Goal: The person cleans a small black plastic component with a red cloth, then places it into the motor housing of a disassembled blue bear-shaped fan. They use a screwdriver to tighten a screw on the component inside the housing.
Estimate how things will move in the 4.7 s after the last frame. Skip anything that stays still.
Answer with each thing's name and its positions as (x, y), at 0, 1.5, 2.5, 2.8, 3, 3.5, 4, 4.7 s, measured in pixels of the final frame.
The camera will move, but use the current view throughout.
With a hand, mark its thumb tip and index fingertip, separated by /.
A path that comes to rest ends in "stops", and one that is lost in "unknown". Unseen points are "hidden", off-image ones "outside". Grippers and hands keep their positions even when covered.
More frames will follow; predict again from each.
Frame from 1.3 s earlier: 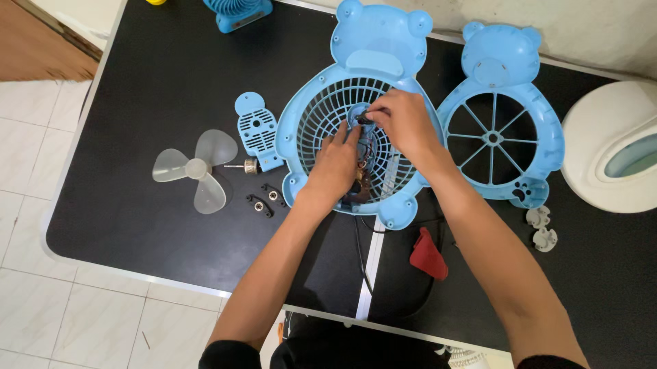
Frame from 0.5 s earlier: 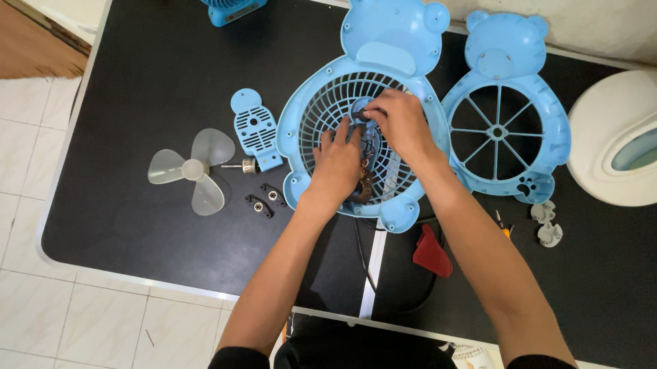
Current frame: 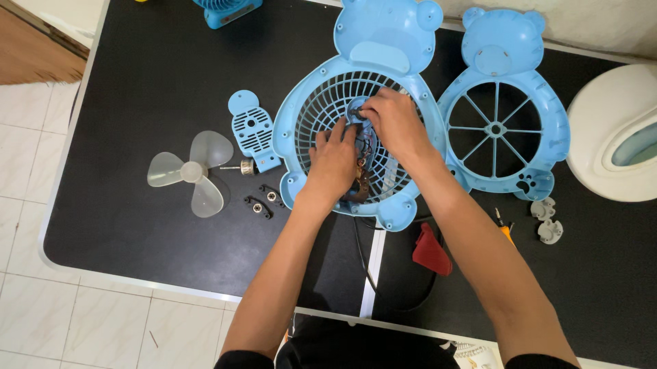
left hand: (354, 155)/(353, 126) (359, 168)/(356, 117) stops
right hand: (365, 114)/(364, 109) (376, 99)/(374, 93) (371, 119)/(366, 110) (366, 118)/(364, 110) (366, 116)/(363, 111) (365, 116)/(364, 113) (363, 118)/(361, 105) (364, 129)/(359, 109)

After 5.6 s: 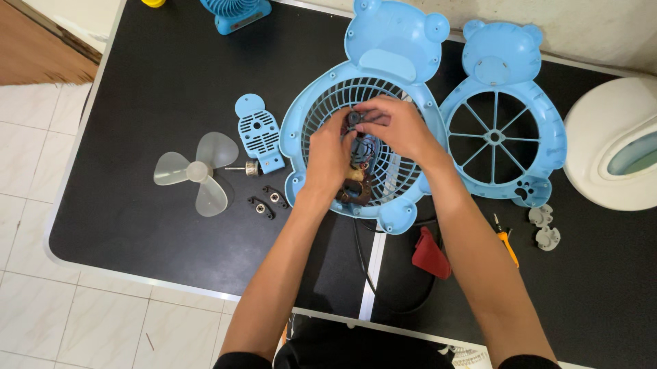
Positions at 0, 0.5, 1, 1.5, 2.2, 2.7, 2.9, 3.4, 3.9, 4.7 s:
right hand: (361, 129)/(356, 109) (366, 127)/(361, 115) (368, 130)/(362, 120) (370, 118)/(363, 111) (361, 116)/(357, 105) (355, 126)/(357, 114) (355, 126)/(356, 115) (360, 125)/(351, 110) (368, 123)/(354, 108) (356, 121)/(355, 110)

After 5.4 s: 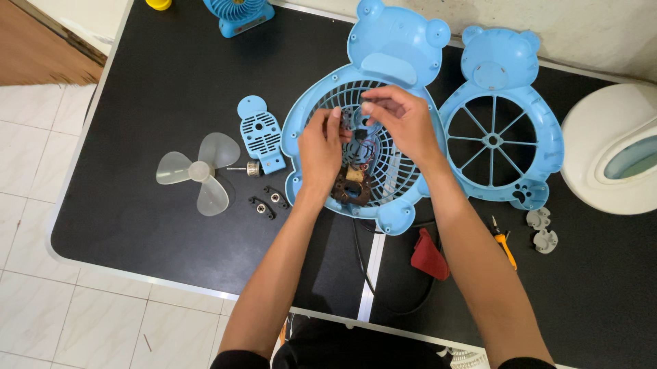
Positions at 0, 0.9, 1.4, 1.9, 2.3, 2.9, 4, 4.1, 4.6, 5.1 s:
small black plastic component: (342, 121) (355, 113) (349, 113) (351, 110) (349, 109) (351, 109) stops
left hand: (339, 110)/(342, 116) (353, 122)/(349, 102) (349, 123)/(344, 105) (352, 123)/(347, 105) (346, 121)/(345, 106) (347, 122)/(348, 105) (350, 120)/(345, 103) (349, 121)/(346, 103) (349, 114)/(347, 100) (347, 116)/(347, 100)
right hand: (367, 106)/(363, 96) (362, 112)/(357, 102) (360, 118)/(359, 108) (358, 117)/(361, 111) (358, 116)/(359, 111) (358, 114)/(360, 110) (363, 116)/(357, 115) (359, 117)/(357, 122) (357, 119)/(352, 113) (359, 120)/(353, 109)

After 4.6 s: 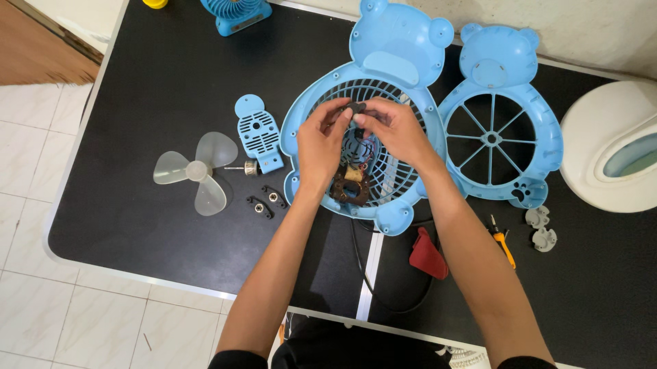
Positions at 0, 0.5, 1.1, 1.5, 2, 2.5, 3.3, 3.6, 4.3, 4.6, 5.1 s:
right hand: (357, 119)/(352, 113) (358, 120)/(352, 109) (356, 125)/(351, 112) (358, 125)/(359, 113) (366, 114)/(365, 111) (369, 107)/(367, 107) (376, 98)/(382, 102) (365, 111)/(368, 104) (360, 119)/(358, 106) (361, 118)/(360, 105) (365, 110)/(360, 97)

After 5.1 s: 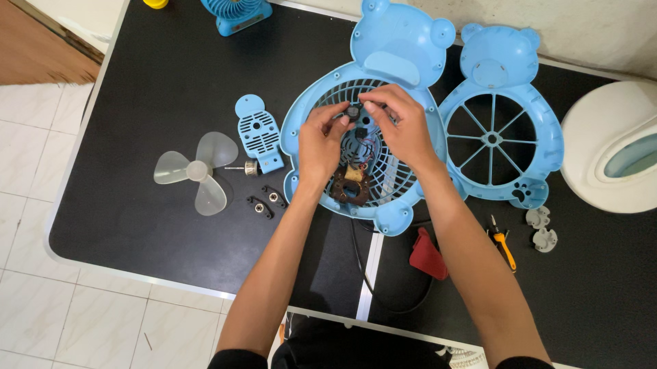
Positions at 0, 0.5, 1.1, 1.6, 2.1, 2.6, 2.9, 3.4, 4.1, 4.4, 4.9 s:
left hand: (346, 119)/(348, 104) (341, 113)/(346, 103) (344, 112)/(349, 105) (360, 126)/(351, 96) stops
right hand: (365, 109)/(360, 96) (360, 115)/(355, 106) (361, 114)/(358, 109) (367, 107)/(362, 101) (366, 107)/(362, 101) (365, 110)/(362, 103) (363, 112)/(361, 105) (363, 113)/(360, 106) (361, 114)/(361, 114) (361, 114)/(361, 112) (357, 118)/(359, 107)

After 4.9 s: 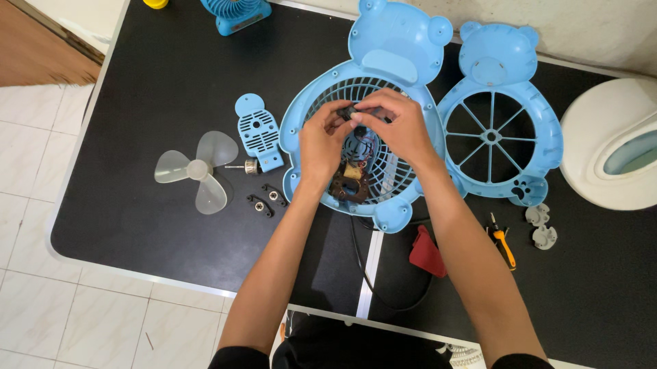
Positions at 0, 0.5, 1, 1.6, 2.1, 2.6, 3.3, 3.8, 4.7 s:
small black plastic component: (348, 113) (349, 115) (349, 115) (362, 114) stops
left hand: (356, 123)/(349, 106) (352, 125)/(350, 108) (352, 125)/(349, 105) (346, 130)/(348, 112) (351, 137)/(350, 112) (347, 145)/(359, 122) (357, 151)/(364, 121) (359, 150)/(358, 122) (355, 164)/(357, 117)
right hand: (356, 117)/(358, 107) (360, 115)/(359, 108) (359, 116)/(357, 106) (367, 112)/(368, 105) (370, 115)/(370, 107) stops

